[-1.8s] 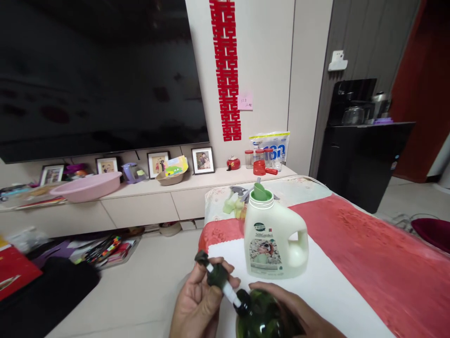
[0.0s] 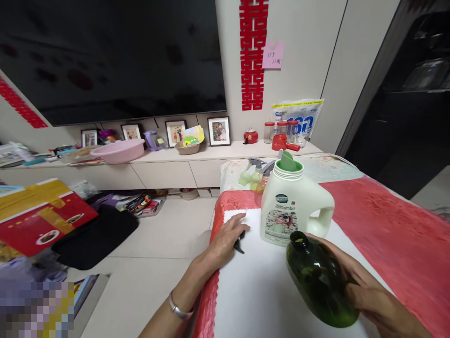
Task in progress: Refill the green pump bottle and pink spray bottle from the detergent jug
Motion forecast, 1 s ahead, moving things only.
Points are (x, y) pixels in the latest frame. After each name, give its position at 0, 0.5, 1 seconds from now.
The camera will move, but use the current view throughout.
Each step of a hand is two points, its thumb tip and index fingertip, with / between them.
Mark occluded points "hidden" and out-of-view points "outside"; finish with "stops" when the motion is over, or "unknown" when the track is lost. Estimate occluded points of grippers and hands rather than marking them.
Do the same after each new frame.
dark green bottle: (321, 280) (294, 265) (284, 259)
left hand: (229, 243)/(250, 230) (314, 303)/(285, 231) (290, 279)/(278, 234)
right hand: (349, 287)/(301, 235) (316, 286)/(289, 228) (337, 240)/(336, 232)

